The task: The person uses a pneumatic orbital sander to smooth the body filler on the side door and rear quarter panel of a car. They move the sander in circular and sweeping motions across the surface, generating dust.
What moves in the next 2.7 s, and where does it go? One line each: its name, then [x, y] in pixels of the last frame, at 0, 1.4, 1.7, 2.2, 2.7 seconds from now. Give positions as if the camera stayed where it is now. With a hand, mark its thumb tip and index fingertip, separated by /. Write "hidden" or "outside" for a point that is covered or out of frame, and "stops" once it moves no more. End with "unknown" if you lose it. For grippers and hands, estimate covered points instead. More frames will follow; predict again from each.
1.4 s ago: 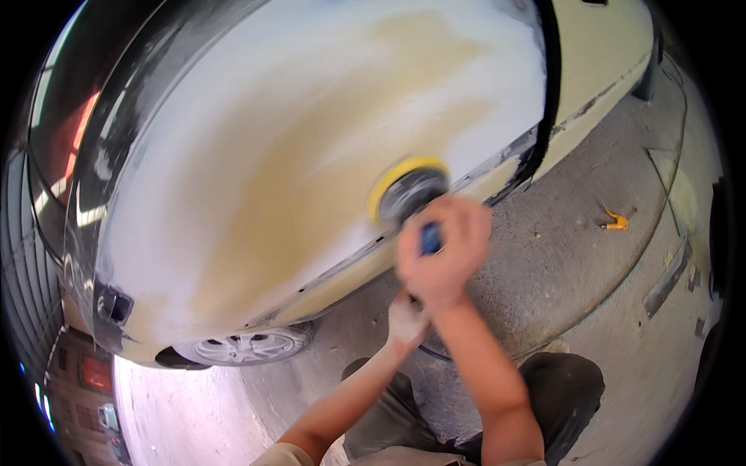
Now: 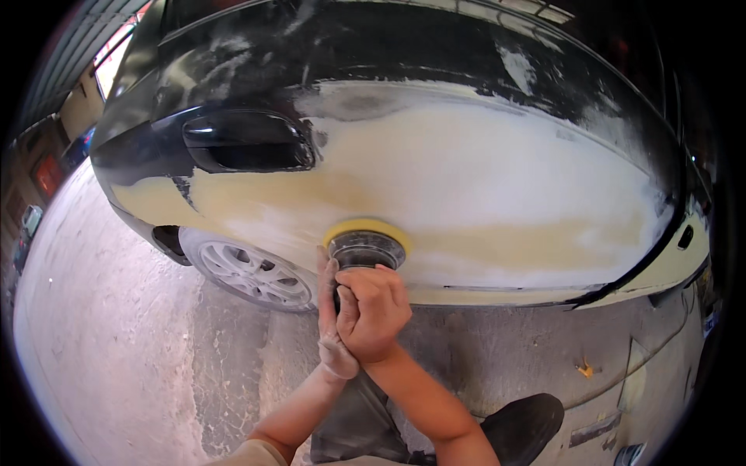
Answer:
pneumatic orbital sander with yellow pad: [364, 259] [315, 255] [270, 234] [303, 252] [268, 233]
black air hose: hidden [409, 386] [369, 364] [341, 381] [332, 392]
left hand: [319, 339]/[329, 257] [292, 278]/[306, 256] [228, 245]/[252, 237] [332, 268]/[293, 246] [292, 236]/[241, 233]
right hand: [341, 282]/[344, 277] [378, 337]/[392, 322] [359, 359]/[363, 354] [332, 383]/[339, 386] [310, 386]/[314, 389]

